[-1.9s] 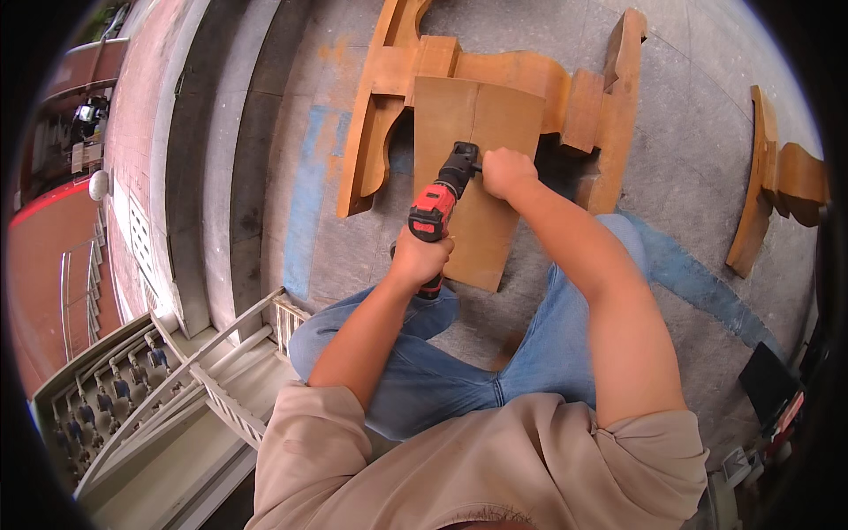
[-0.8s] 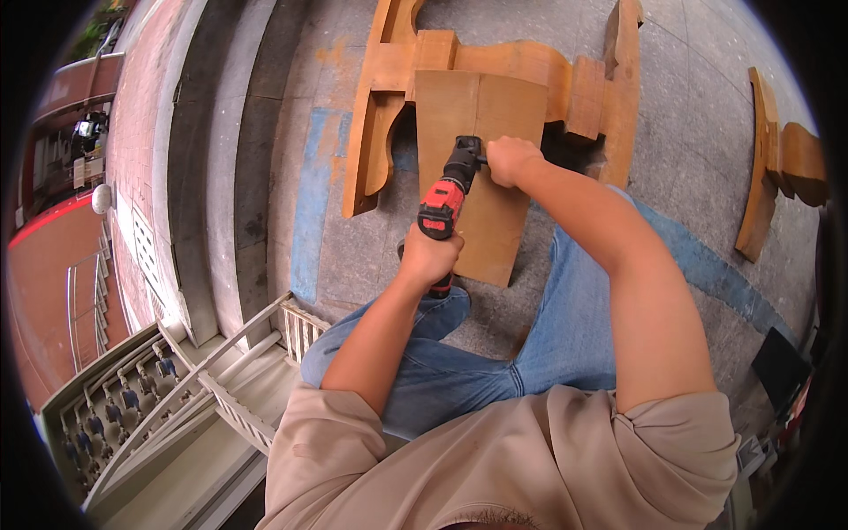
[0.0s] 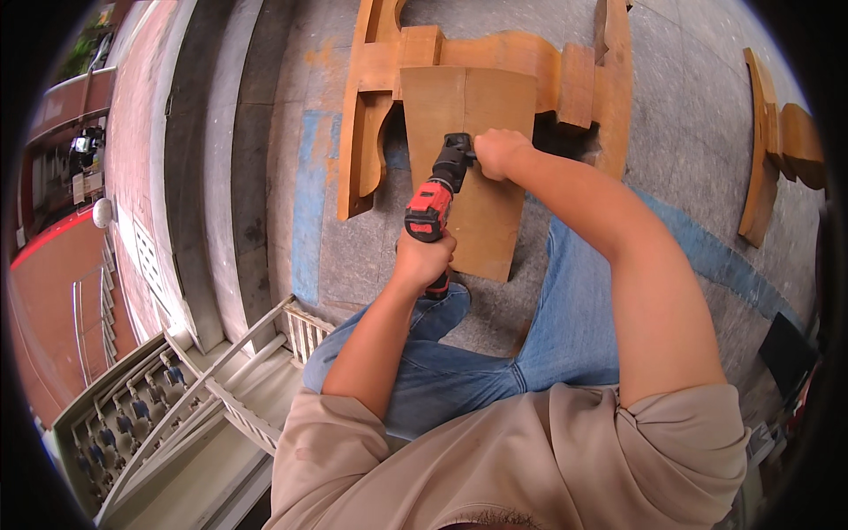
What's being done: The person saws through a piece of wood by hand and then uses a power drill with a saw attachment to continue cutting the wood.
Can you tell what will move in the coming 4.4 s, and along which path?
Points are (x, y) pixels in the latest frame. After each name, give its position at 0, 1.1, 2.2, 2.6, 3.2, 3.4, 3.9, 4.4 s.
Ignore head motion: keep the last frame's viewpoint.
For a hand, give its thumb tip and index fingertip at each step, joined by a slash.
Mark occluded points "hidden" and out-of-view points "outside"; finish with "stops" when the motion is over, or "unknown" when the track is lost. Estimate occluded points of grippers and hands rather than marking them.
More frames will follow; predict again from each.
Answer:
red and black cordless drill: (427, 215) (419, 220) (426, 215) (427, 215) (431, 217) (431, 217) (436, 217) (445, 222)
right hand: (495, 164)/(491, 159) (487, 167)/(484, 162) (496, 168)/(492, 161) (498, 168)/(492, 162) (499, 173)/(495, 167) (500, 173)/(496, 167) (501, 174)/(499, 167) (506, 174)/(505, 171)

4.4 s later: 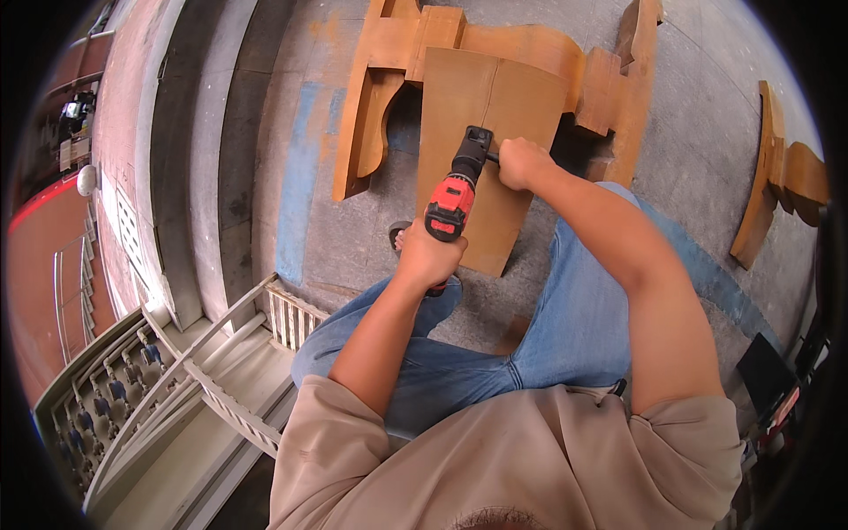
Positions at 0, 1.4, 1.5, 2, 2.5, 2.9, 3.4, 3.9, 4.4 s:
left hand: (457, 236)/(450, 229) (458, 238)/(451, 229) (459, 238)/(451, 229) (459, 241)/(452, 232) (459, 242)/(453, 235) (459, 243)/(453, 232) (458, 242)/(458, 240) stops

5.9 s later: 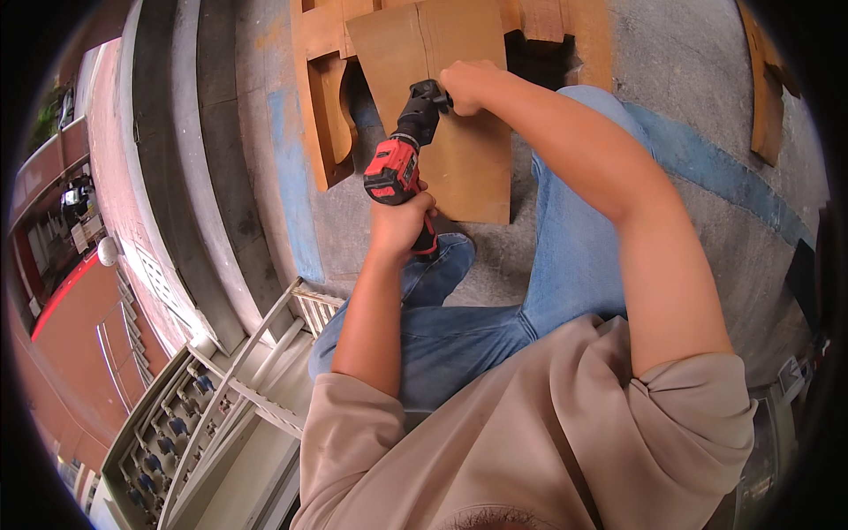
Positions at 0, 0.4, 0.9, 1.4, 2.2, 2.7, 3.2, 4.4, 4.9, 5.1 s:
red and black cordless drill: (395, 174) (387, 175) (383, 175) (382, 175) (372, 173) (383, 182) stops
left hand: (432, 197)/(424, 184) (428, 195)/(423, 187) (422, 199)/(418, 189) (421, 199)/(416, 185) (412, 196)/(409, 185) (421, 204)/(416, 188) (423, 201)/(417, 189) (423, 204)/(420, 200) (420, 201)/(417, 193) (418, 200)/(414, 191)

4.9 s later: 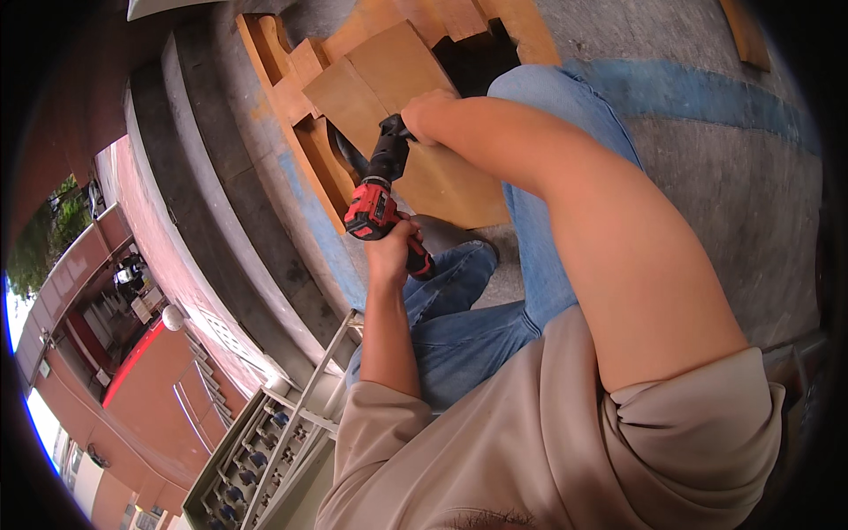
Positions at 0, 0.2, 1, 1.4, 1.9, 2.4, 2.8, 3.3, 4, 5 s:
red and black cordless drill: (374, 213) (372, 213) (362, 211) (375, 217) (398, 231) (427, 232) (437, 227) (428, 230) (435, 241) (427, 241)
black saw attachment with side handle: (391, 147) (391, 146) (387, 147) (391, 145) (398, 151) (411, 152) (418, 148) (422, 149) (431, 153) (415, 154)
left hand: (411, 224)/(407, 218) (408, 224)/(404, 217) (398, 224)/(393, 212) (413, 222)/(405, 211) (427, 243)/(420, 227) (451, 234)/(445, 226) (458, 229)/(447, 216) (453, 235)/(437, 216) (468, 240)/(453, 229) (454, 235)/(449, 228)
right hand: (431, 135)/(425, 127) (429, 136)/(423, 126) (426, 132)/(414, 124) (429, 134)/(423, 124) (438, 140)/(433, 137) (450, 138)/(448, 133) (453, 138)/(453, 132) (457, 142)/(461, 134) (460, 149)/(471, 144) (451, 146)/(452, 142)

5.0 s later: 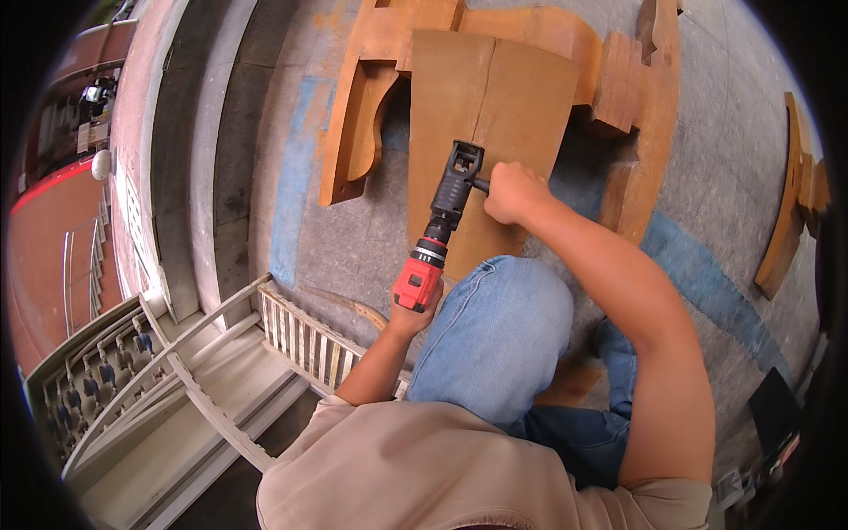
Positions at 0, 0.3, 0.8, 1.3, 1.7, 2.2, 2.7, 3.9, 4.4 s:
red and black cordless drill: (419, 278) (414, 277) (414, 273) (411, 273) (413, 273) (409, 275) (367, 294) (388, 280) (388, 280)
black saw attachment with side handle: (457, 180) (454, 181) (452, 178) (447, 181) (460, 172) (460, 170) (457, 183) (456, 154) (430, 174)
left hand: (438, 282)/(437, 273) (445, 286)/(442, 272) (432, 280)/(433, 266) (425, 280)/(427, 263) (430, 280)/(430, 264) (430, 287)/(430, 270) (400, 302)/(397, 282) (457, 173)/(427, 172) (424, 202)/(396, 200)
right hand: (502, 200)/(502, 195) (500, 201)/(499, 195) (501, 200)/(498, 194) (463, 218)/(438, 191) (427, 229)/(431, 228) (425, 230)/(430, 229) (492, 210)/(495, 168) (516, 92)/(531, 39) (520, 101)/(531, 57)

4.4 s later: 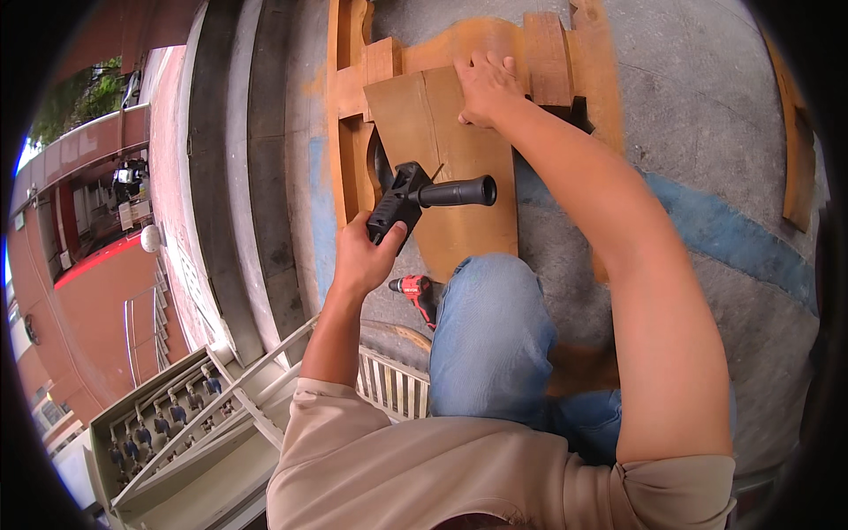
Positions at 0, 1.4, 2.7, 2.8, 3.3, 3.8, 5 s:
black saw attachment with side handle: (401, 203) (354, 275) (360, 196) (359, 197) (361, 194) (354, 204) (352, 192)
left hand: (399, 227)/(381, 230) (320, 316)/(369, 267) (358, 247)/(379, 247) (360, 247)/(379, 249) (370, 254)/(364, 249) (349, 254)/(371, 254) (338, 250)/(353, 239)
right hand: (469, 115)/(466, 72) (471, 114)/(463, 61) (349, 208)/(339, 201) (350, 209)/(338, 205) (348, 217)/(335, 202) (343, 239)/(331, 207) (327, 242)/(340, 208)

